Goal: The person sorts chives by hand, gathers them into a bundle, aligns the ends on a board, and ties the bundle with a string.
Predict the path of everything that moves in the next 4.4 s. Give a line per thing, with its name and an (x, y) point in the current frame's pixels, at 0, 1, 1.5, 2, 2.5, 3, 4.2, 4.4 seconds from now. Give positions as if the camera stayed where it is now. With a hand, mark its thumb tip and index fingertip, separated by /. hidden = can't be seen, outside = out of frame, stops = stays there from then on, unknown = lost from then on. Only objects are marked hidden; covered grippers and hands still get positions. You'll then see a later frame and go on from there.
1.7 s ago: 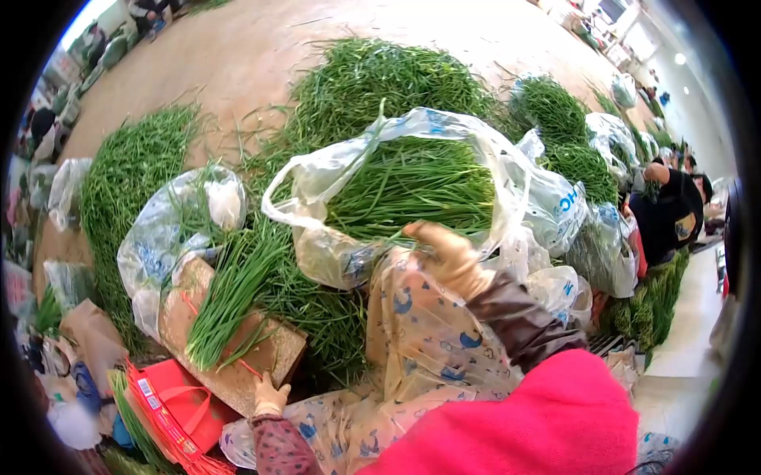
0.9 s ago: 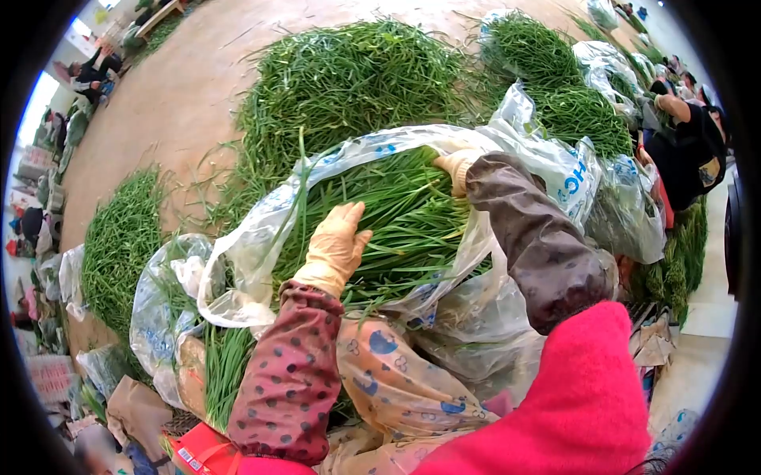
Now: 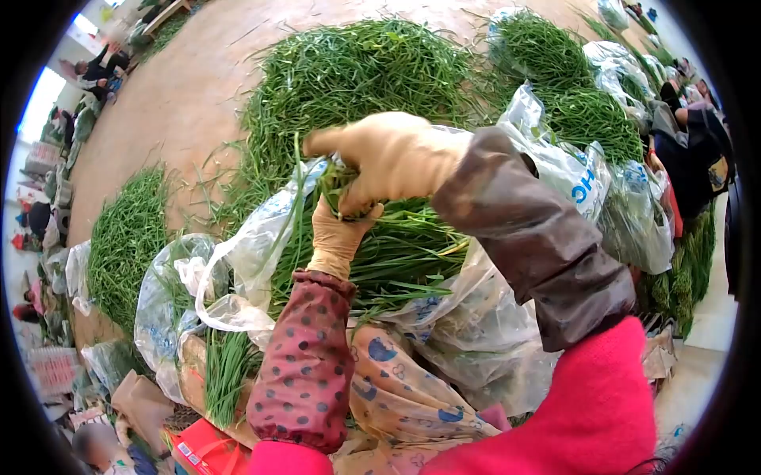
bunch of green chives: (341, 196) (283, 194) (142, 456) outside outside (234, 465) outside outside
left hand: (380, 205)/(355, 172) (346, 412)/(312, 377) outside/(320, 459) outside/(220, 463) (224, 474)/(207, 460) (228, 454)/(221, 437) outside/(276, 471) outside
right hand: (374, 191)/(335, 142) (253, 112)/(275, 72) (100, 446)/(72, 414) outside/(231, 474) outside/(176, 465) outside/(210, 463) outside outside

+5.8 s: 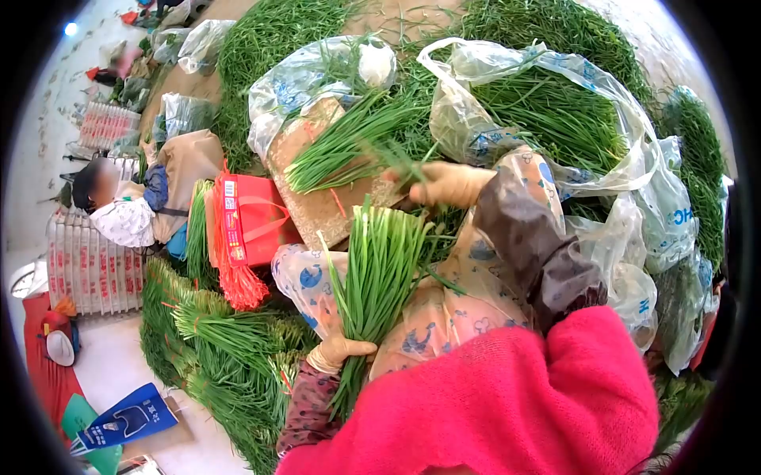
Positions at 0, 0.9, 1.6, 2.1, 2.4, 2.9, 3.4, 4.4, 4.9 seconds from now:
bunch of green chives: (371, 297) (350, 294) (336, 299) (351, 304) (363, 299) (371, 295) (366, 299) (356, 272) (377, 285)
left hand: (374, 349)/(365, 295) (359, 340)/(367, 326) (352, 344)/(360, 330) (355, 356)/(361, 331) (363, 353)/(362, 316) (371, 344)/(369, 312) (374, 344)/(374, 314) (360, 329)/(340, 300) (358, 363)/(362, 318)
right hand: (405, 193)/(394, 183) (414, 193)/(403, 180) (398, 264)/(378, 207) (424, 163)/(418, 165) (406, 225)/(377, 188) (415, 189)/(408, 176) (385, 233)/(373, 219) (434, 167)/(428, 177) (391, 181)/(355, 208)

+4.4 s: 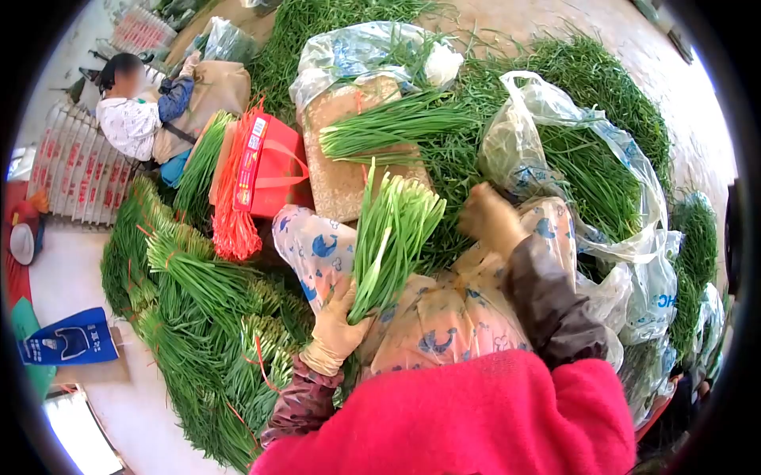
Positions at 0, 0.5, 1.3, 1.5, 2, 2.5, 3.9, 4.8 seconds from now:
bunch of green chives: (383, 255) (413, 274) (412, 280) (416, 278) (398, 283) (391, 284) (381, 278) (399, 291)
left hand: (369, 315)/(358, 279) (366, 351)/(390, 304) (401, 305)/(403, 278) (403, 307)/(398, 279) (387, 309)/(382, 280) (372, 295)/(380, 282) (351, 279)/(368, 260) (354, 269)/(363, 235)
right hand: (485, 181)/(471, 188) (456, 178)/(406, 191) (473, 231)/(467, 219) (449, 248)/(448, 228) (522, 143)/(523, 121) (547, 112)/(546, 104) (414, 233)/(406, 205) (442, 242)/(418, 216)

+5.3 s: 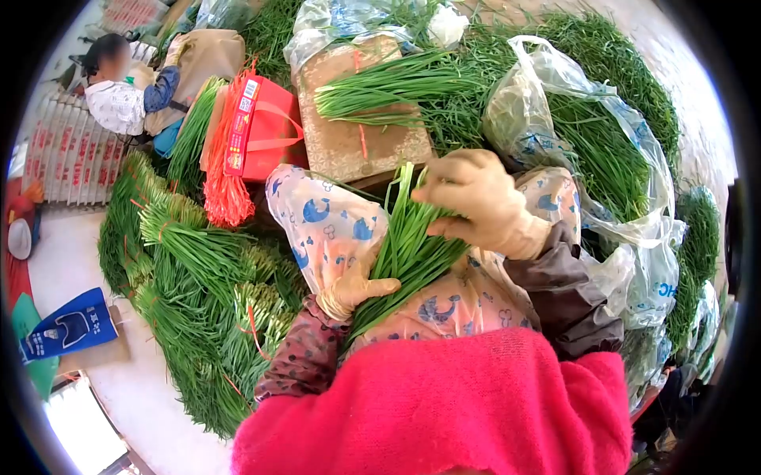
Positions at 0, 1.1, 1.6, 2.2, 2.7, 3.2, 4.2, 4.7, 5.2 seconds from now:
bunch of green chives: (407, 252) (394, 247) (385, 245) (405, 249) (389, 243) (395, 245) (408, 245) (441, 140) (453, 132)
left hand: (400, 286)/(399, 233) (372, 273)/(386, 238) (381, 273)/(384, 238) (384, 280)/(391, 239) (366, 276)/(376, 239) (370, 277)/(382, 244) (384, 275)/(390, 247) (355, 236)/(357, 204) (295, 234)/(309, 85)
right hand: (438, 224)/(432, 194) (515, 70)/(521, 59) (415, 247)/(410, 237) (478, 75)/(483, 65) (464, 213)/(474, 159) (489, 121)/(493, 113) (410, 225)/(383, 161) (502, 32)/(508, 6) (427, 31)/outside

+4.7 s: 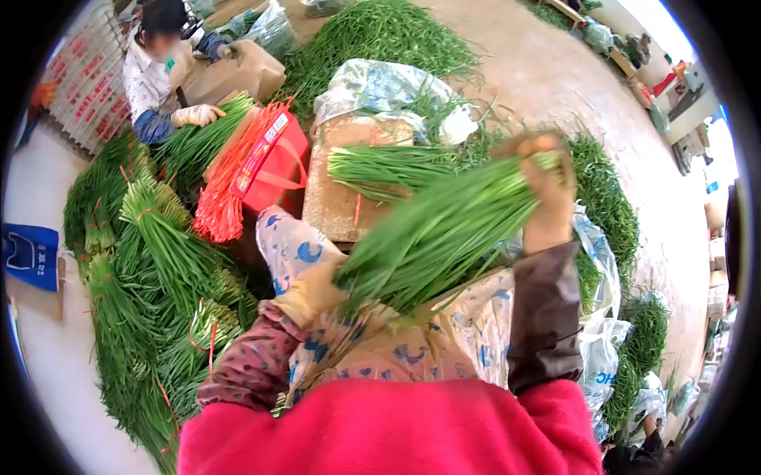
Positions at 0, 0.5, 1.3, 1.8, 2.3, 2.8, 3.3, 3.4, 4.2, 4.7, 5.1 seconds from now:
bunch of green chives: (440, 228) (458, 233) (414, 276) (352, 172) (383, 124) (398, 145) (408, 162) (418, 163) (452, 177) stops
left hand: (340, 288)/(348, 262) (349, 264)/(375, 155) (435, 213)/(441, 201) (313, 71)/(329, 71) (374, 76)/(373, 72) (410, 217)/(404, 196) (364, 189)/(375, 141) (367, 191)/(374, 143) (358, 189)/(375, 139) (419, 169)/(449, 128) (563, 294)/(587, 284)
right hand: (517, 166)/(527, 148) (482, 160)/(471, 113) (407, 149)/(412, 105) (434, 257)/(437, 225) (378, 161)/(402, 92) (398, 147)/(381, 125) (381, 164)/(377, 147) (387, 164)/(382, 144) (573, 309)/(597, 279) (569, 331)/(593, 325) (573, 332)/(591, 319)

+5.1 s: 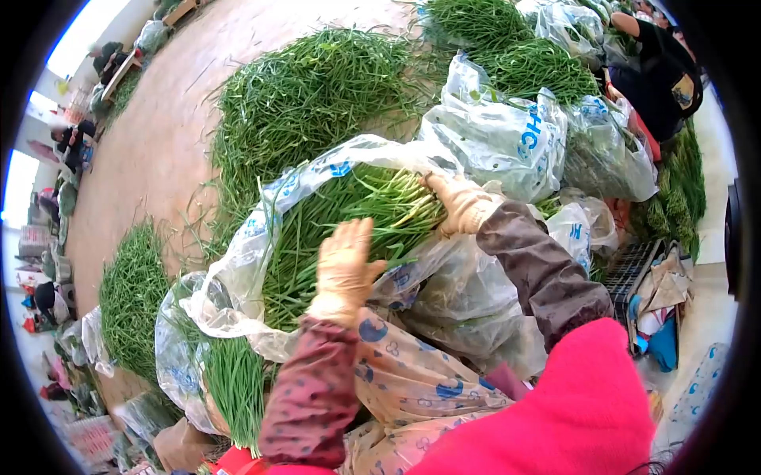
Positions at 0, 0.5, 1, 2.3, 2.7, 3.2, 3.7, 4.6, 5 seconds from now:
bunch of green chives: (369, 228) (375, 234) (382, 233) (388, 246) (392, 251) (367, 228) (350, 237) (285, 267) (193, 240)
left hand: (375, 265)/(364, 220) (418, 238)/(385, 202) (421, 236)/(396, 214) (430, 251)/(420, 223) (439, 258)/(424, 228) (385, 237)/(366, 220) (345, 218)/(357, 205) (334, 431)/(297, 421) (349, 435)/(317, 418)
right hand: (442, 229)/(430, 182) (416, 223)/(414, 206) (395, 327)/(387, 336) (377, 351)/(377, 347) (394, 338)/(396, 333) (446, 288)/(436, 268) (343, 276)/(353, 191) (265, 185)/(274, 150) unknown

